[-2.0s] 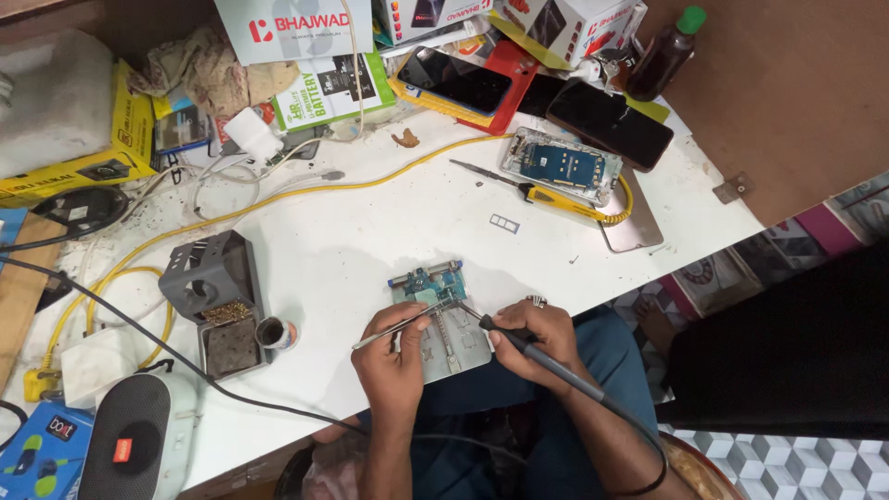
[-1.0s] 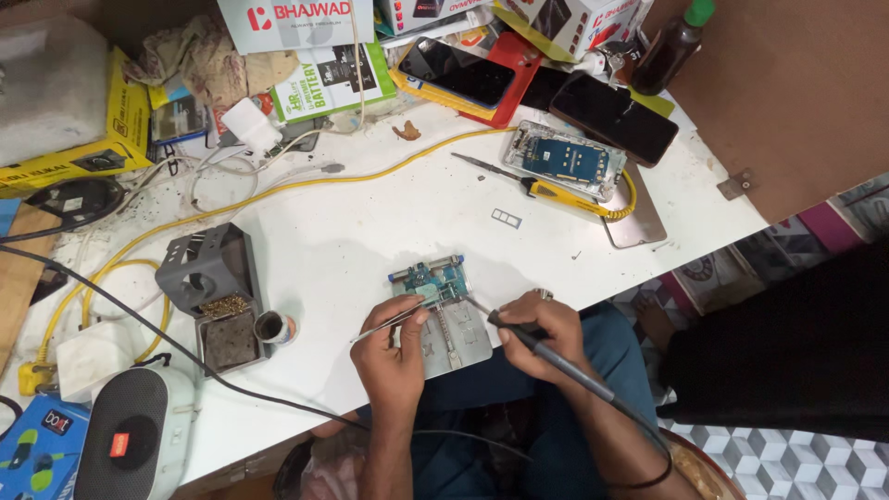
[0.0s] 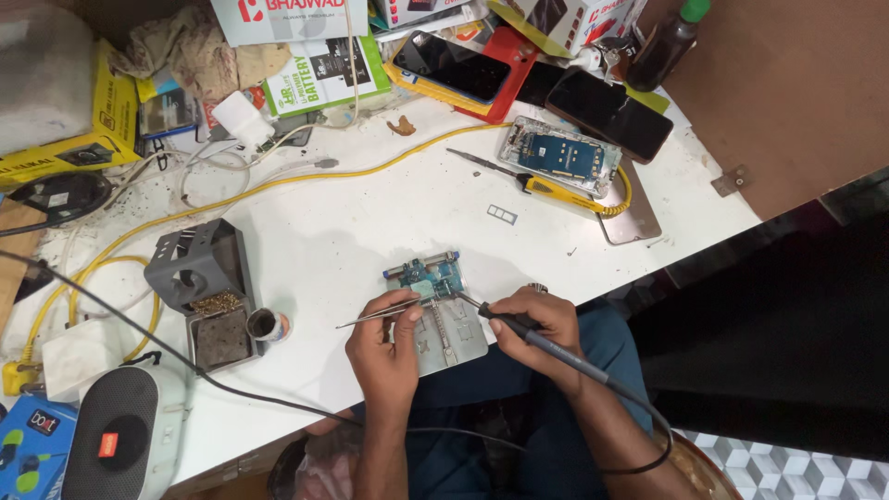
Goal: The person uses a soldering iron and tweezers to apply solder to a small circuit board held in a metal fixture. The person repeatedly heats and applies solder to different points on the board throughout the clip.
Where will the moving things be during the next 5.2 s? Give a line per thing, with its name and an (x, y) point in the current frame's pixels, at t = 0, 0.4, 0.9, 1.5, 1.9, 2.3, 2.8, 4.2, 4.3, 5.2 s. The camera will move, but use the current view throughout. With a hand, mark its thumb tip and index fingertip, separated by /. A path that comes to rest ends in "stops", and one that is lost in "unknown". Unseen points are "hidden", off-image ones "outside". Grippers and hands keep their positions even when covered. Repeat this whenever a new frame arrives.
grey and black soldering iron: (532, 336) (531, 337) (531, 338) (531, 337) (527, 340) (531, 340) (536, 323) (536, 302) stops
metal tweezers: (385, 312) (388, 310) (388, 308) (386, 315) (393, 316) (388, 316) (361, 315) stops
left hand: (415, 307)/(406, 292) (418, 306)/(407, 290) (419, 304)/(407, 289) (415, 304)/(411, 292) (418, 304)/(414, 293) (415, 305)/(408, 294) (391, 299)/(381, 298) stops
right hand: (491, 324)/(492, 311) (491, 325)/(490, 310) (489, 326)/(490, 312) (492, 323)/(496, 311) (485, 328)/(490, 313) (492, 325)/(495, 313) (498, 318)/(500, 301) (497, 294)/(508, 298) stops

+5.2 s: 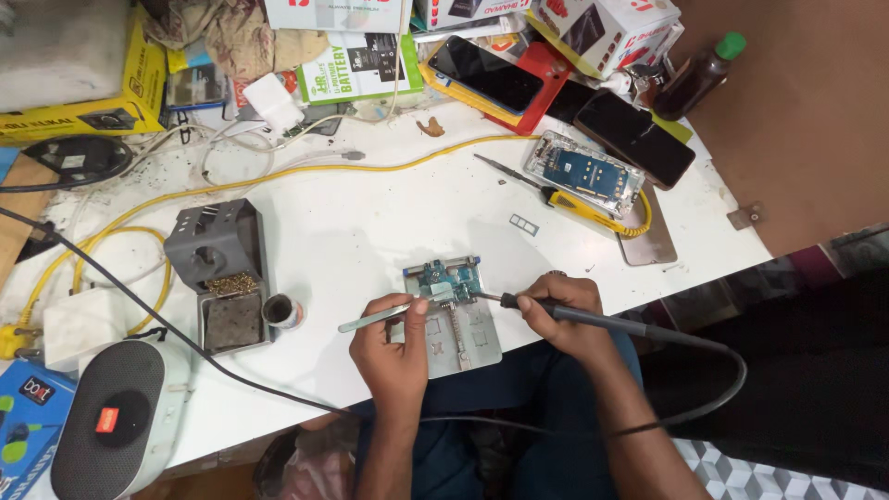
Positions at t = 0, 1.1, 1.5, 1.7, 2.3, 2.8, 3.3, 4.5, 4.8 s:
right hand: (518, 301)/(526, 304) (519, 299)/(527, 303) (519, 299)/(524, 301) (521, 300)/(526, 305) (520, 302)/(528, 309) (514, 302)/(518, 303) (511, 314)/(512, 306) stops

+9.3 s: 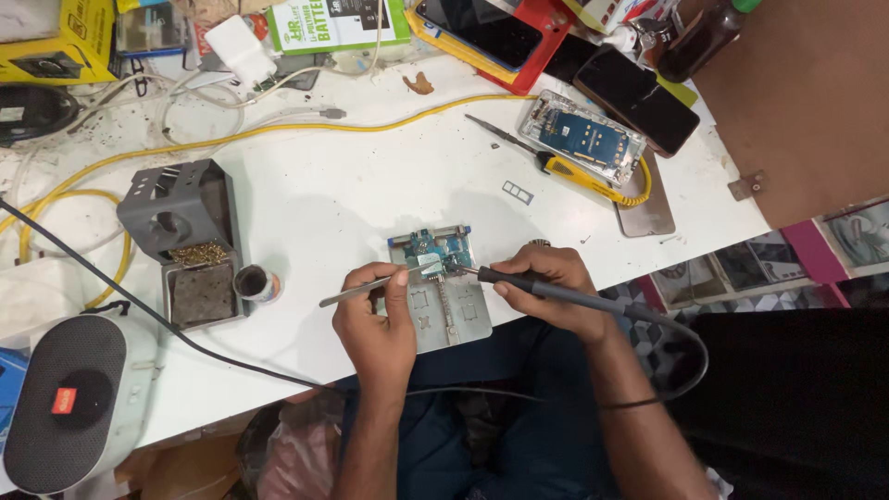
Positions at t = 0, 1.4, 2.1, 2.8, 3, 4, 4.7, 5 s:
right hand: (496, 288)/(494, 274) (499, 291)/(500, 281) (502, 294)/(501, 283) (501, 295)/(503, 288) (511, 290)/(510, 283) stops

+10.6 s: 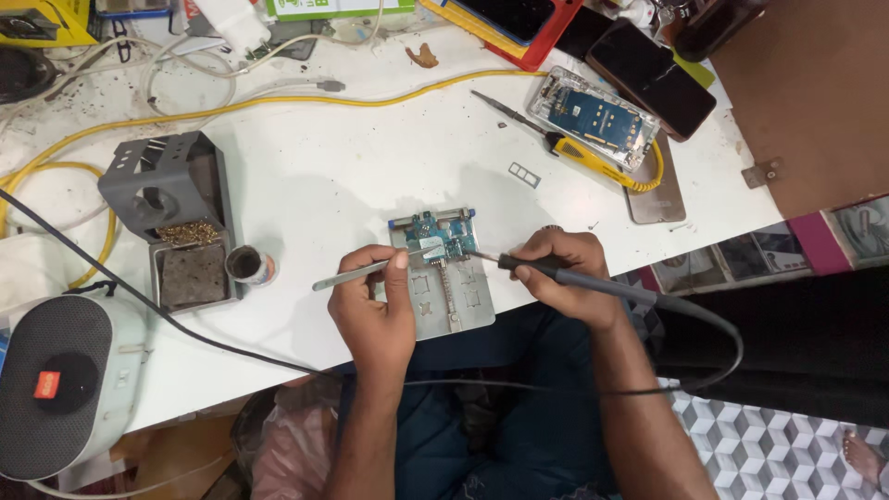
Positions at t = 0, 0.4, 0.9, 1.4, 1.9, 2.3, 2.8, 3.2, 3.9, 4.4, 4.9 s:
grey and black soldering iron: (560, 275) (558, 272) (557, 272) (558, 274) (558, 273) (560, 274) (586, 258) (577, 249) (570, 238) stops
metal tweezers: (367, 269) (367, 269) (367, 270) (367, 269) (370, 267) (370, 266) (370, 265) (371, 265) (374, 262) (376, 241) (368, 239)
left hand: (402, 253)/(393, 252) (401, 254)/(393, 252) (400, 253)/(393, 251) (401, 252)/(393, 250) (404, 252)/(396, 250) (403, 250)/(395, 249) (404, 251)/(395, 250) (410, 251)/(397, 247) (388, 251)/(386, 240) (394, 239)/(387, 223) (401, 263)/(376, 233)
right hand: (519, 270)/(522, 268) (516, 265)/(518, 261) (516, 264)/(518, 258) (518, 267)/(520, 261) (518, 267)/(519, 259) (519, 268)/(521, 259) (550, 250)/(550, 241) (540, 236)/(541, 224) (535, 227)/(535, 214) (533, 229)/(530, 214) (529, 228)/(527, 216)

